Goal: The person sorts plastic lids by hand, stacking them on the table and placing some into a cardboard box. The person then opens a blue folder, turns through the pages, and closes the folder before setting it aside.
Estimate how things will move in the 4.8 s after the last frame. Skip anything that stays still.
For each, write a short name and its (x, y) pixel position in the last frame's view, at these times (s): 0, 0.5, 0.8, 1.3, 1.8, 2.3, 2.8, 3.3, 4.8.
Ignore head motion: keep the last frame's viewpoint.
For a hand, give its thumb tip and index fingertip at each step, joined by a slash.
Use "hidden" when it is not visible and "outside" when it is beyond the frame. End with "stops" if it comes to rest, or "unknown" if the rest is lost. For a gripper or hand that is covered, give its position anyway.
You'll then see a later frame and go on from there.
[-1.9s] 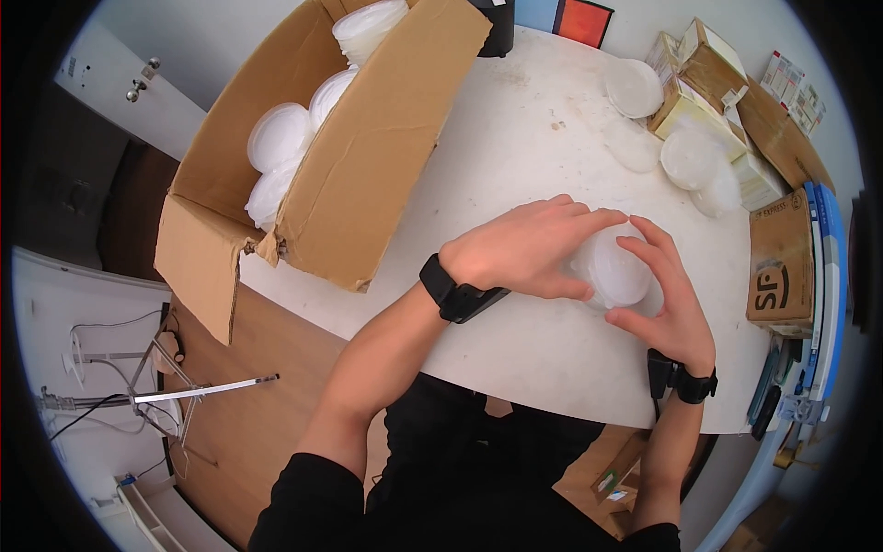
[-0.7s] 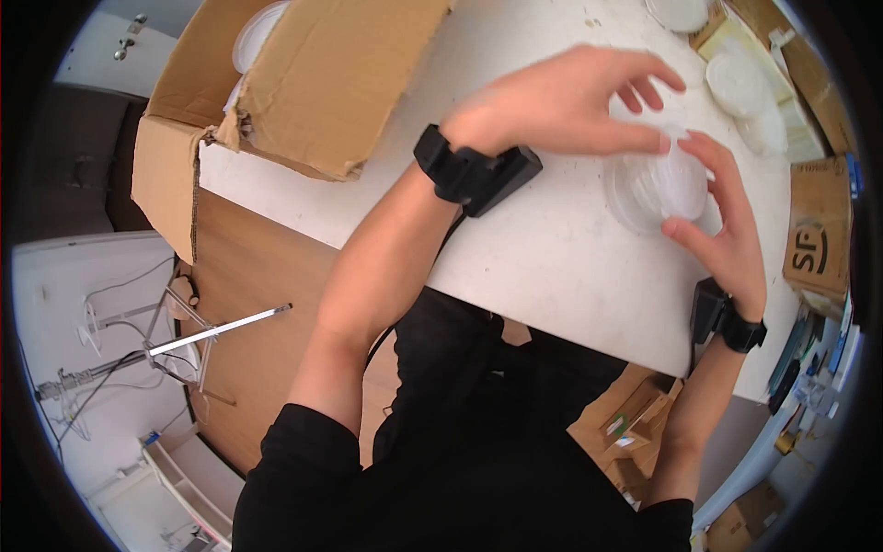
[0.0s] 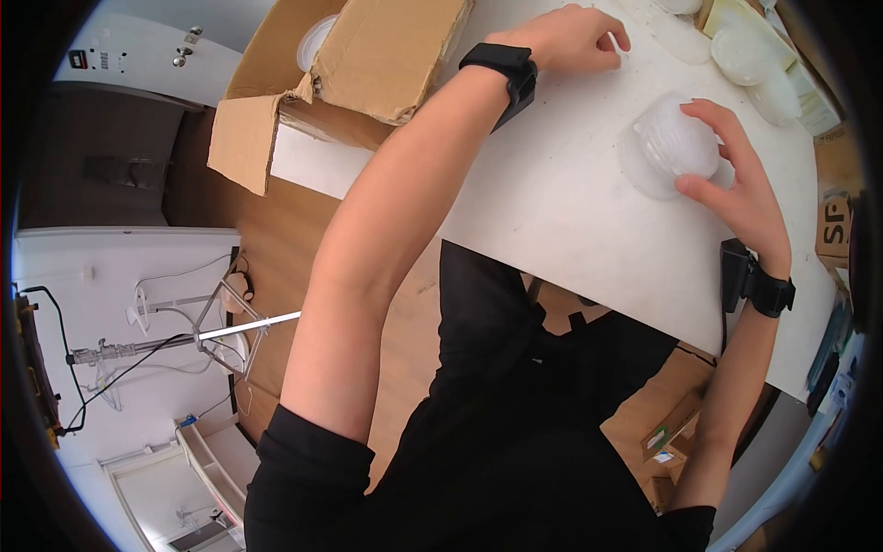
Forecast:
left hand: (613, 61)/(617, 46) (625, 68)/(620, 51) (639, 119)/(654, 91) (628, 172)/(680, 79) (616, 175)/(687, 97) (626, 171)/(685, 92) (636, 173)/(684, 86) (632, 187)/(677, 93) (640, 183)/(682, 96)
right hand: (687, 183)/(687, 114) (688, 180)/(694, 111) (687, 186)/(692, 112) (689, 183)/(698, 106) (681, 197)/(684, 115) (684, 194)/(688, 111) (686, 197)/(693, 106) (692, 197)/(696, 108) (720, 143)/(706, 119)

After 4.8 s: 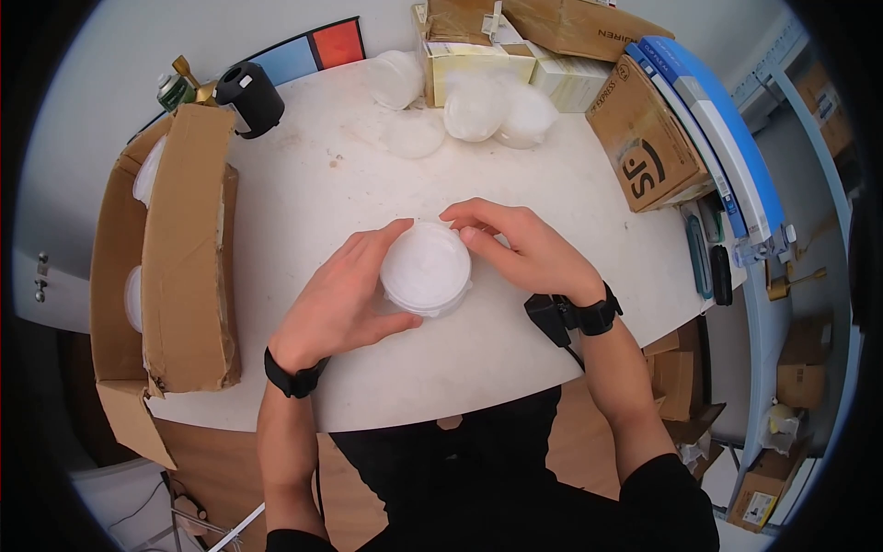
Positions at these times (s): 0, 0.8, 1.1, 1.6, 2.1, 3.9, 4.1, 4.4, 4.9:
stack of translucent plastic lids: (425, 268) (436, 284) (438, 279) (436, 280) (434, 275) hidden hidden (432, 282) (431, 282)
left hand: (413, 321)/(411, 225) (418, 322)/(429, 239) (420, 318)/(433, 233) (423, 327)/(437, 224) (424, 320)/(432, 219) unknown
right hand: (467, 236)/(448, 219) (455, 278)/(438, 224) (455, 272)/(441, 215) (454, 261)/(437, 222) (457, 243)/(444, 218) (526, 172)/(575, 127) (528, 171)/(572, 128) (522, 176)/(558, 122) (536, 173)/(558, 124)

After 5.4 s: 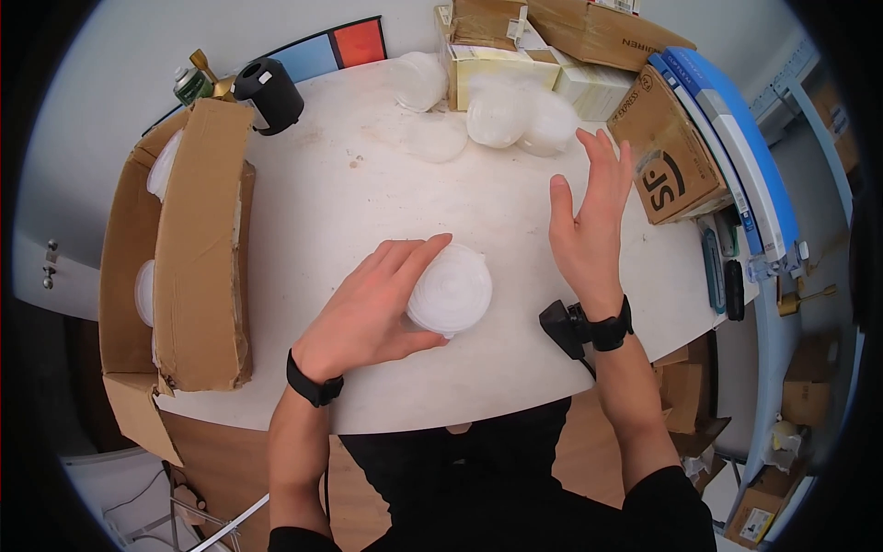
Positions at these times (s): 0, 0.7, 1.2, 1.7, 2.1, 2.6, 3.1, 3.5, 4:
single clear plastic lid: (436, 137) (436, 137) (436, 137) (436, 137) (436, 137) (434, 142) (402, 178) (440, 249) (441, 265)
left hand: (437, 337)/(448, 239) (440, 339)/(444, 229) (445, 332)/(455, 235) (447, 336)/(449, 225) (474, 273)/(485, 177) (438, 171)/(425, 145) (409, 203)/(386, 179) (446, 279)/(427, 215) (452, 325)/(460, 238)
right hand: (562, 183)/(579, 136) (504, 216)/(499, 192) (488, 235)/(481, 220) (484, 247)/(478, 228) (498, 233)/(495, 220) (506, 218)/(505, 214) (498, 225)/(496, 217) (493, 233)/(489, 225) (476, 257)/(472, 239)

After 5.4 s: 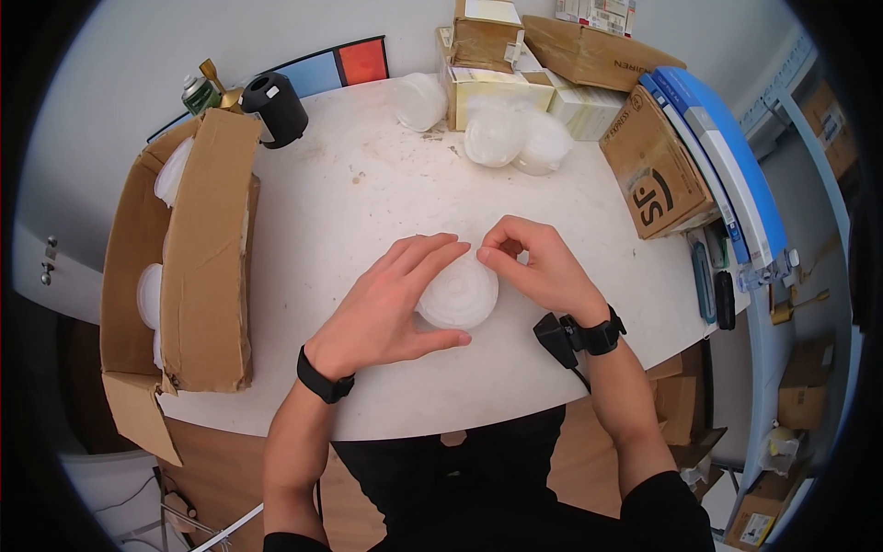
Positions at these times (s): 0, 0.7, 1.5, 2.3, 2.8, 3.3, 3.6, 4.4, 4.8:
stack of translucent plastic lids: (457, 293) (455, 292) (453, 293) (427, 313) (427, 313) (427, 313) (427, 313) (416, 316) (424, 314)
short stack of translucent plastic lids: (494, 135) (494, 135) (494, 135) (490, 133) (480, 248) (467, 278) (467, 277) (458, 285) (463, 279)
right hand: (483, 255)/(489, 257) (485, 251)/(493, 255) (470, 291)/(475, 253) (490, 130)/(515, 100) (500, 230)/(486, 198) (488, 258)/(468, 228) (488, 270)/(470, 231) (486, 341)/(460, 248) (481, 333)/(457, 237)

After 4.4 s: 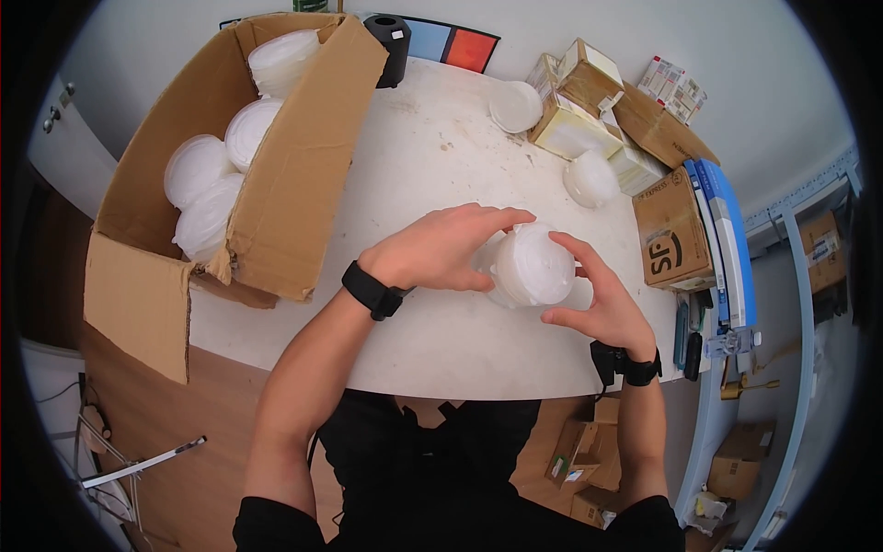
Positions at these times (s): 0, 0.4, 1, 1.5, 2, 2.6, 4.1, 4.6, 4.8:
stack of translucent plastic lids: (508, 277) (515, 278) (518, 281) (519, 280) (533, 282) stops
left hand: (486, 285)/(526, 219) (495, 282)/(528, 217) (495, 288)/(528, 227) (493, 286)/(526, 224) (500, 289)/(537, 227) (494, 296)/(528, 227) (502, 305)/(531, 224) stops

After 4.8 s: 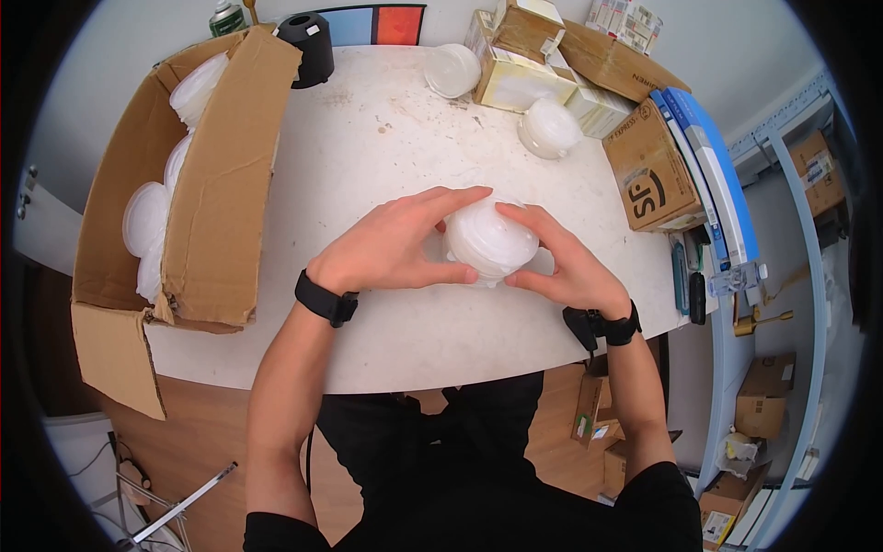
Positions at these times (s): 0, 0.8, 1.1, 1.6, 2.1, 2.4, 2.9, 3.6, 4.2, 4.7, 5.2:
short stack of translucent plastic lids: (493, 237) (501, 246) (499, 243) (497, 240) (492, 242) (496, 240) (522, 226) (509, 238) (492, 250) (491, 246) (482, 247)
left hand: (460, 285)/(482, 193) (455, 285)/(495, 201) (456, 283)/(492, 196) (456, 287)/(487, 188) (455, 285)/(490, 190) (456, 286)/(488, 186) (475, 257)/(496, 170) (469, 211)/(467, 174) (472, 226)/(470, 195) (471, 238)/(465, 206) (460, 236)/(458, 205)
right hand: (509, 284)/(497, 207) (514, 294)/(505, 215) (514, 293)/(504, 219) (505, 291)/(506, 230) (499, 293)/(501, 234) (501, 293)/(508, 229) (523, 286)/(539, 211) (533, 228)/(524, 202) (519, 218)/(502, 216) (515, 229)/(513, 202) (477, 301)/(467, 230)

